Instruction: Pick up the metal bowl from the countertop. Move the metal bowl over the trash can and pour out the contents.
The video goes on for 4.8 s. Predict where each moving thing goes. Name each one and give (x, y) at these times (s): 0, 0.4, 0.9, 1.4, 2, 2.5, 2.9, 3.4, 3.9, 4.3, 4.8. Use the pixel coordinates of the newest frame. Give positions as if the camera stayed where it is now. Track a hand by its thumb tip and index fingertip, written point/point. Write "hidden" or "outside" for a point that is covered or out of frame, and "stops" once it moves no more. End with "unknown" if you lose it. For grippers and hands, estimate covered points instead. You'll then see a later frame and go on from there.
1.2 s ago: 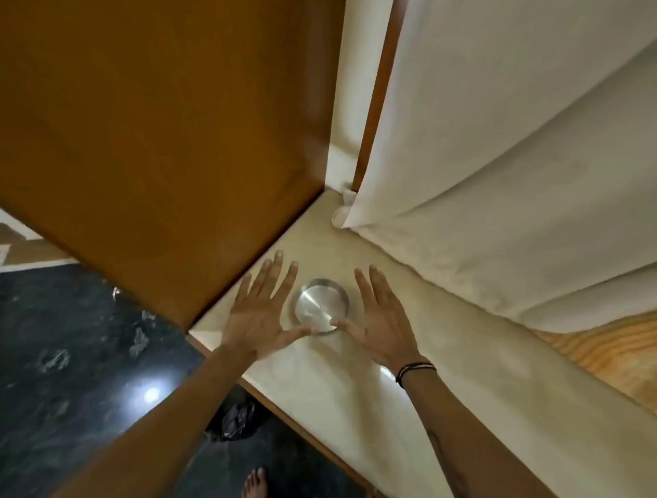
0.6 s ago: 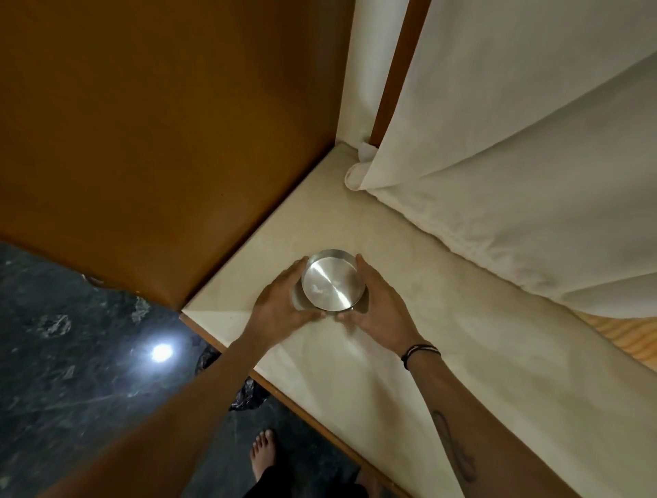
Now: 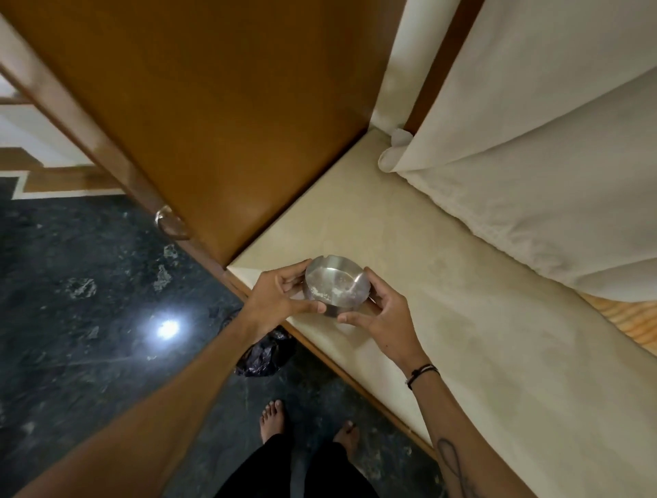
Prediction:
small round metal bowl: (337, 284) (257, 340) (217, 376) (236, 346) (247, 338) (250, 334) hidden hidden hidden hidden hidden
left hand: (322, 316)/(319, 262) (243, 380)/(230, 323) (200, 404)/(195, 367) (223, 357)/(228, 345) (230, 338)/(231, 333) (228, 326)/(233, 338) unknown
right hand: (331, 322)/(357, 272) (265, 381)/(283, 314) (218, 405)/(237, 361) (243, 341)/(244, 346) (255, 329)/(259, 341) (250, 326)/(260, 325) (245, 367)/(242, 335) (245, 366)/(244, 332) (241, 367)/(249, 329) (242, 371)/(245, 330) (243, 371)/(239, 336)

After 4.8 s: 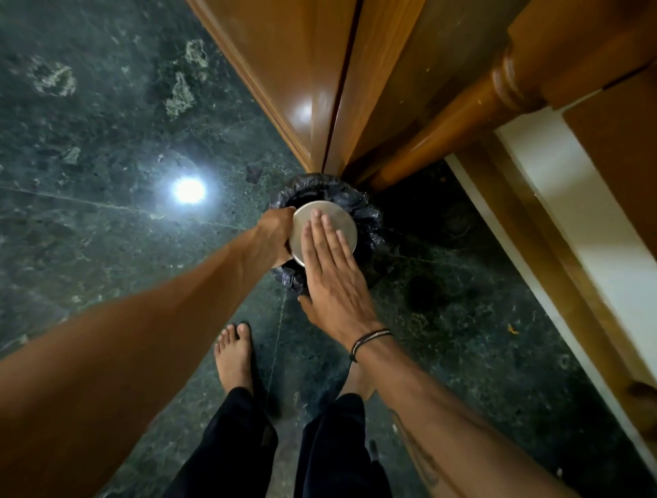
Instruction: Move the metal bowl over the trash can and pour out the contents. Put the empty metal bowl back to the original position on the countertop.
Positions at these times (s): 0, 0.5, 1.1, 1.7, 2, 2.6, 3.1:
right hand: (307, 287)/(313, 223) (318, 284)/(334, 219) (319, 294)/(333, 221) unknown

